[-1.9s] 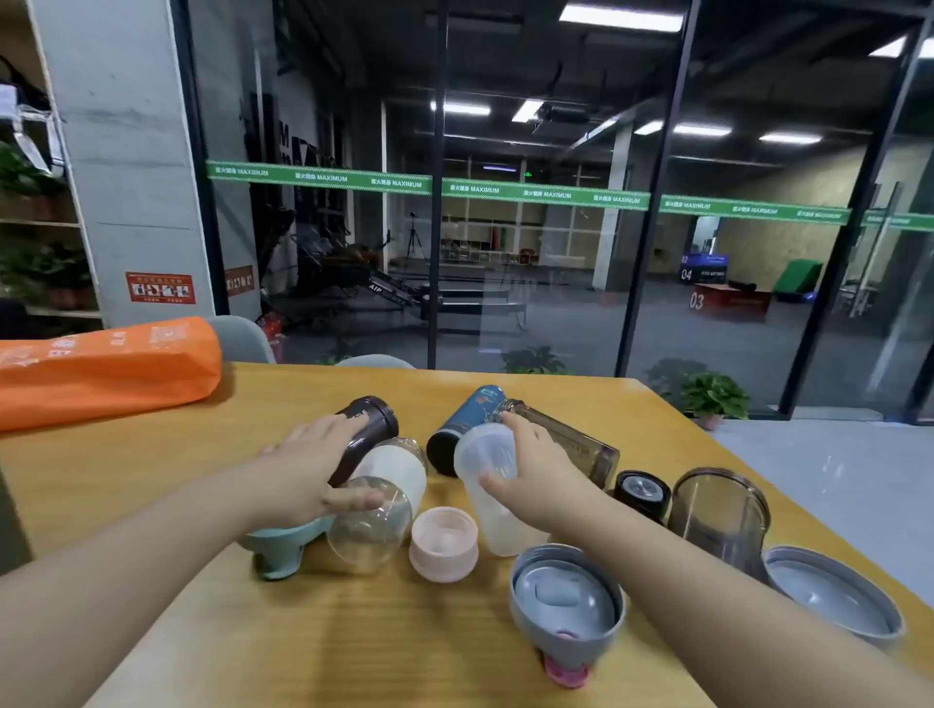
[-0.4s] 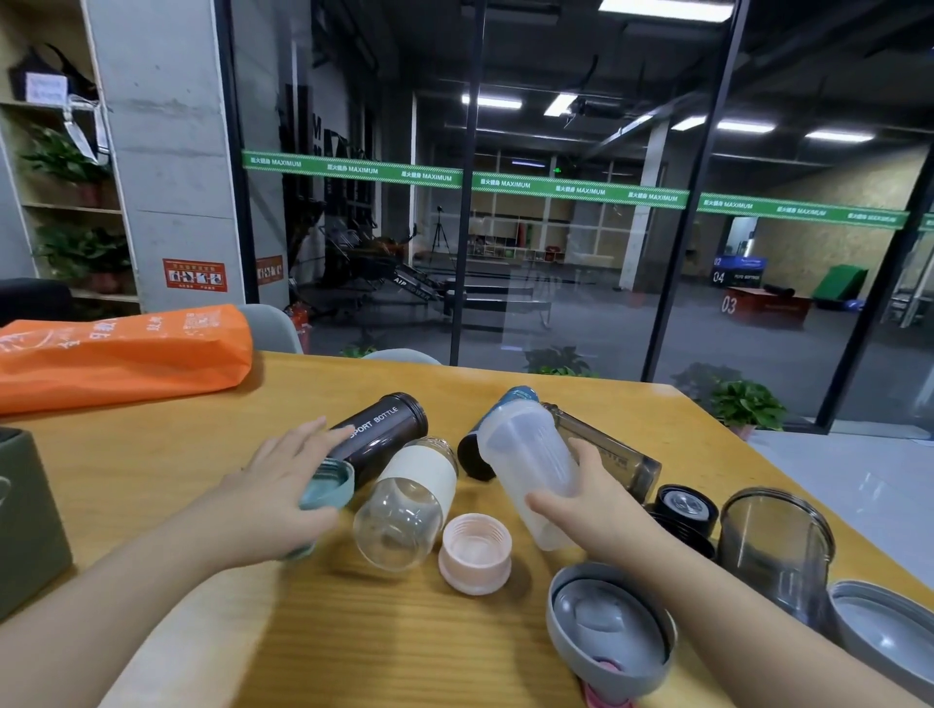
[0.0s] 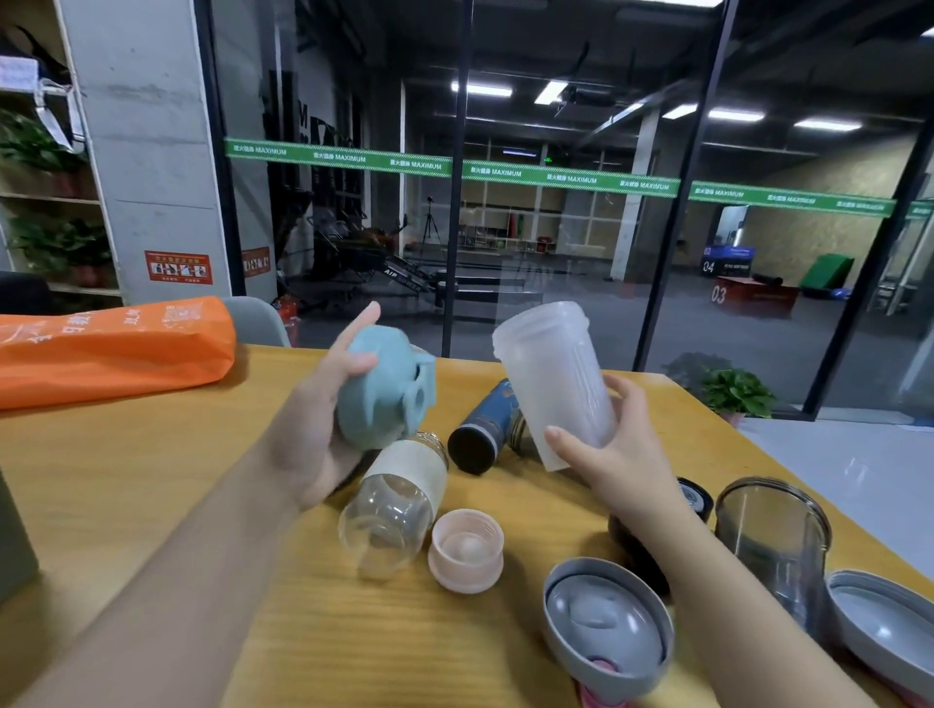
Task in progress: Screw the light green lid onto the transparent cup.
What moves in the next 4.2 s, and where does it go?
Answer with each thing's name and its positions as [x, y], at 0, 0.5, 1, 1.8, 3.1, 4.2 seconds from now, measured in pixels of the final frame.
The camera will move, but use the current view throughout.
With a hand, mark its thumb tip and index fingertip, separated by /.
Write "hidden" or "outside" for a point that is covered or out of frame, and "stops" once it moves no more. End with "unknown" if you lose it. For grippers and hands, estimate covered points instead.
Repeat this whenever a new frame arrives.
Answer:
light green lid: [385, 387] [461, 390] [431, 398] [437, 394] [449, 404] [422, 402]
translucent plastic cup: [556, 384] [581, 384] [563, 401] [529, 440] [532, 437] [511, 427]
left hand: [377, 355]/[392, 297] [434, 372]/[445, 374] [371, 379]/[422, 366] [463, 388]/[458, 378] [469, 410]/[440, 362] [443, 397]/[428, 371]
right hand: [543, 430]/[596, 369] [565, 446]/[619, 368] [558, 474]/[605, 384] [542, 506]/[552, 408] [588, 462]/[575, 403] [543, 485]/[580, 389]

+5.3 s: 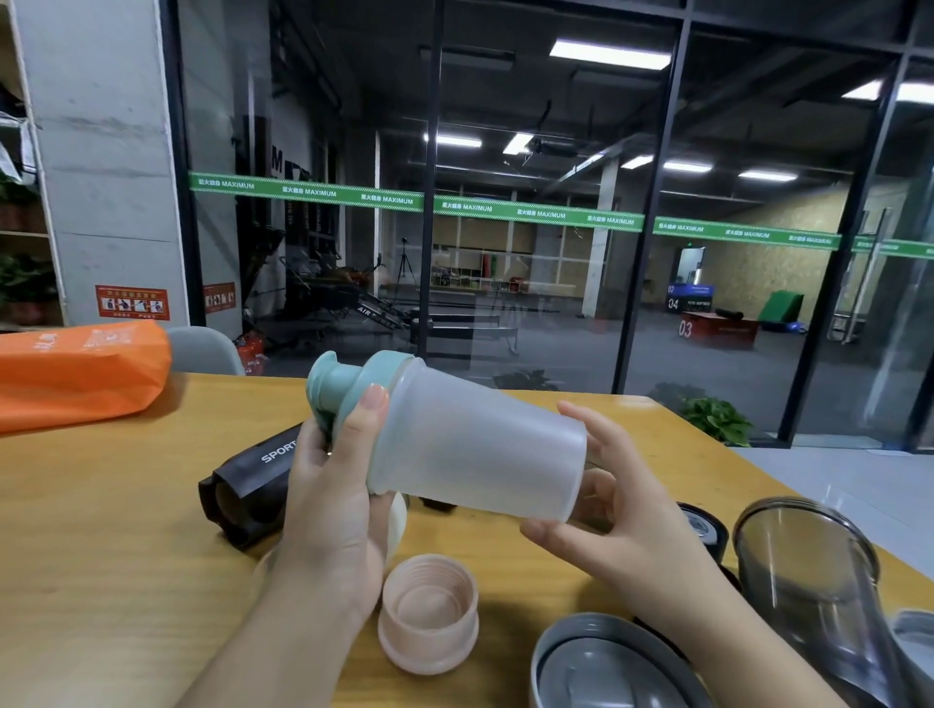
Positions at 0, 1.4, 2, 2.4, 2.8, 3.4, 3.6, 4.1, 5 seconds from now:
light green lid: [355, 397] [377, 400] [367, 398] [377, 397] [368, 396] [375, 396] [385, 398] [376, 389] [544, 404]
translucent plastic cup: [480, 445] [491, 451] [485, 447] [493, 453] [485, 446] [495, 452] [506, 450] [504, 442] [579, 480]
left hand: [376, 393]/[369, 361] [416, 393]/[391, 364] [394, 390]/[377, 359] [425, 395]/[389, 363] [398, 387]/[378, 360] [405, 395]/[385, 359] [408, 416]/[393, 363] [431, 410]/[377, 345] [542, 533]/[460, 372]
right hand: [521, 546]/[550, 406] [586, 473]/[540, 468] [528, 531]/[554, 415] [586, 477]/[541, 448] [516, 539]/[562, 415] [541, 515]/[547, 432] [554, 523]/[556, 438] [562, 509]/[552, 419] [534, 522]/[584, 406]

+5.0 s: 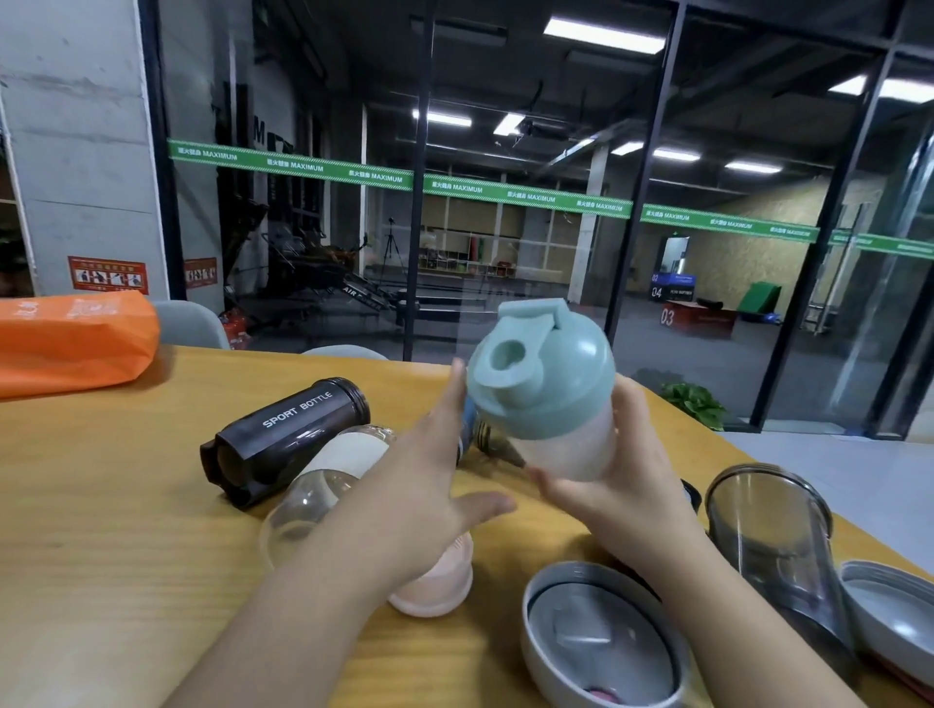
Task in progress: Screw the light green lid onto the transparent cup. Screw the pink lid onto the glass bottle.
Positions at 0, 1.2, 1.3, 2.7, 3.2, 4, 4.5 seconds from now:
light green lid: [540, 368] [615, 269] [614, 290] [587, 353] stops
translucent plastic cup: [569, 441] [601, 329] [602, 346] [577, 396] stops
pink lid: [438, 580] [484, 524] [485, 524] [493, 468] [377, 380] [347, 404] [347, 391]
glass bottle with pale sleeve: [324, 493] [324, 493] [324, 493] [324, 493] [324, 493] [373, 529] [411, 496]
left hand: [534, 488]/[459, 339] [528, 524]/[502, 449] [524, 529]/[498, 448] [514, 521]/[478, 420] [418, 388]/[360, 342] [361, 381]/[348, 390] [347, 372]/[354, 379]
right hand: [527, 479]/[575, 374] [568, 330]/[636, 300] [573, 351]/[633, 324] [556, 382]/[610, 380] [502, 372]/[518, 383] [380, 447]/[420, 476] [391, 468]/[426, 459]

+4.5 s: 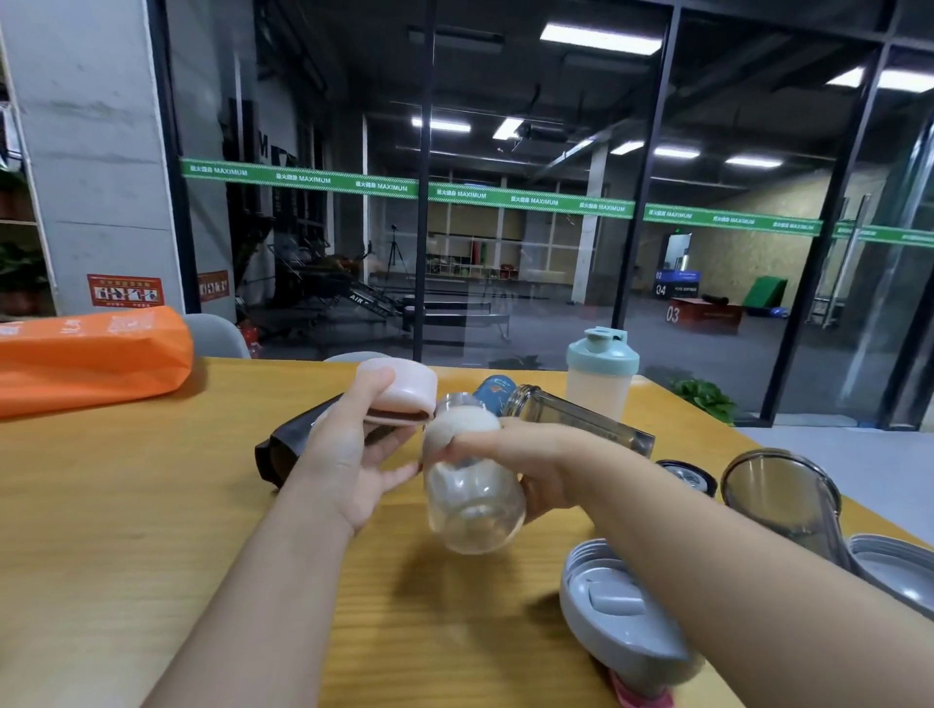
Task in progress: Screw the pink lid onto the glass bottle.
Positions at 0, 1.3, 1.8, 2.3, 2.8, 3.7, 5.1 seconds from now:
pink lid: [398, 391] [443, 416] [452, 431] [454, 433] [463, 437] stops
glass bottle with pale sleeve: [471, 476] [551, 408] [556, 421] stops
left hand: [395, 375]/[398, 381] [453, 395]/[440, 392] [441, 387]/[440, 415] [453, 386]/[451, 403] [452, 397]/[461, 390] [466, 401]/[463, 391] [458, 399]/[456, 402]
right hand: [435, 460]/[462, 454] [557, 456]/[564, 364] [558, 464]/[553, 374] [558, 466]/[547, 379] [558, 472]/[546, 386] [562, 468]/[552, 383] [567, 466]/[552, 382]

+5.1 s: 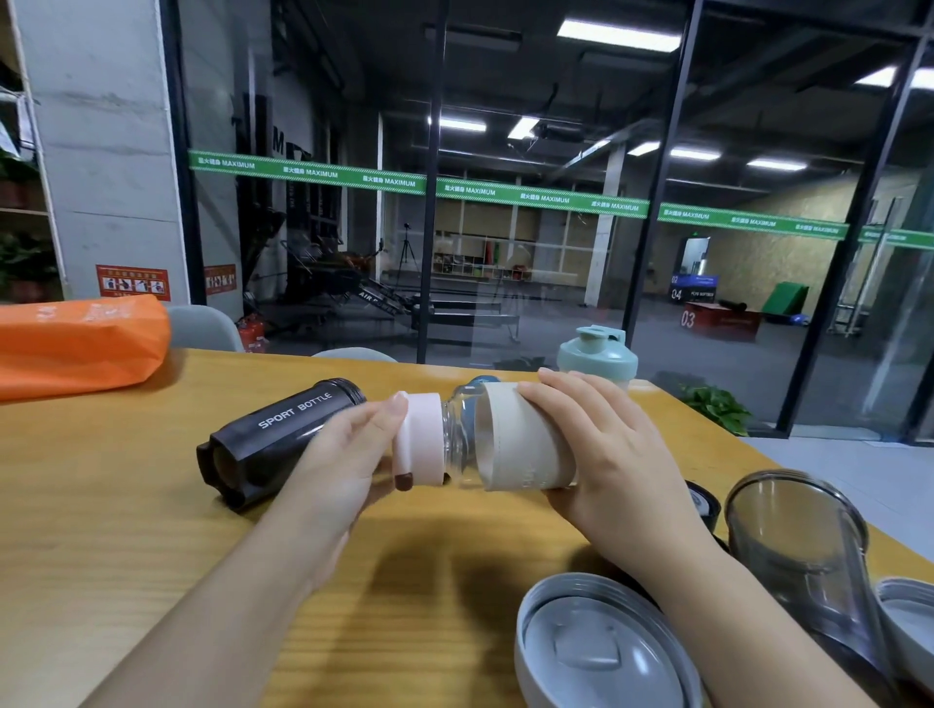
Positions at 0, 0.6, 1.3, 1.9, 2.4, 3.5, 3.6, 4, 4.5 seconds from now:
left hand: [408, 402]/[417, 405] [404, 504]/[435, 391] [431, 434]/[436, 403] [436, 404]/[407, 388] [425, 415]/[431, 430] [425, 437]/[434, 405] [420, 451]/[430, 394] [402, 413]/[411, 387] [408, 402]/[431, 427]

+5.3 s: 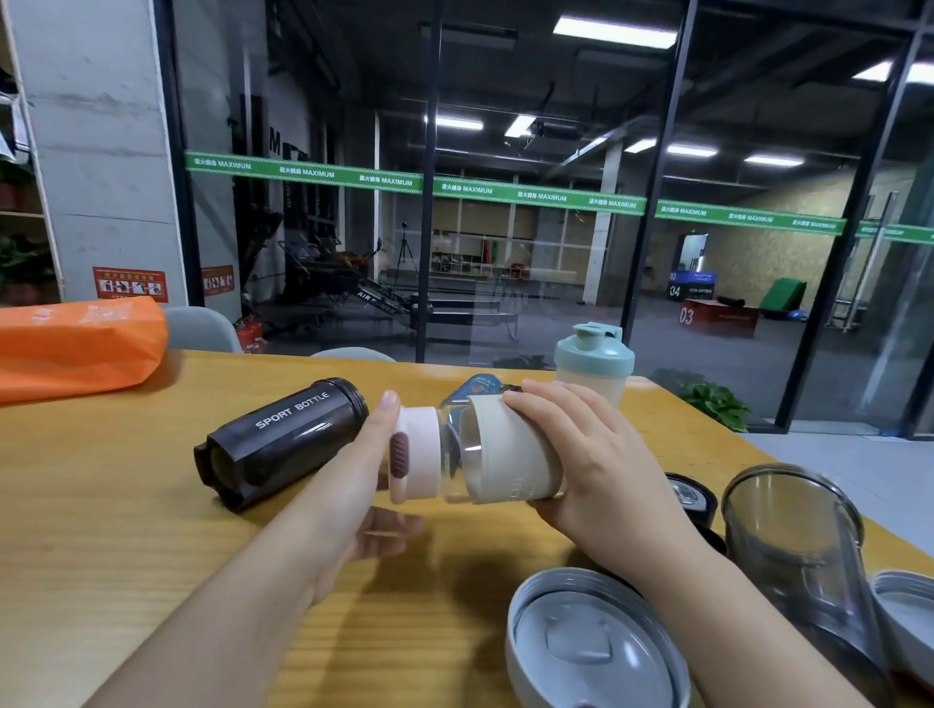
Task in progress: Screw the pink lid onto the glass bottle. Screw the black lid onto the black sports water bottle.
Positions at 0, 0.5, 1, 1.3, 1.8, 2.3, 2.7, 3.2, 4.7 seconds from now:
pink lid: [414, 454] [426, 443] [411, 429] [410, 418] [459, 306] [427, 237] [402, 292] [390, 320] [399, 312]
glass bottle with pale sleeve: [505, 448] [514, 439] [501, 436] [503, 423] [507, 356] [413, 315] [399, 355] [387, 383] [379, 406]
black sports water bottle: [279, 441] [279, 441] [279, 441] [279, 441] [279, 441] [276, 427] [286, 430] [275, 427] [324, 383]
left hand: [401, 391]/[427, 444] [424, 433]/[434, 407] [438, 418]/[414, 382] [436, 422]/[412, 363] [341, 420]/[337, 383] [309, 444]/[207, 400] [295, 468]/[230, 409] [295, 467]/[228, 422] [347, 447]/[252, 393]
right hand: [525, 488]/[507, 394] [535, 480]/[519, 386] [514, 487]/[512, 382] [501, 502]/[516, 362] [488, 416]/[530, 336] [369, 330]/[436, 300] [371, 366]/[431, 338] [357, 381]/[424, 365] [461, 422]/[543, 383]

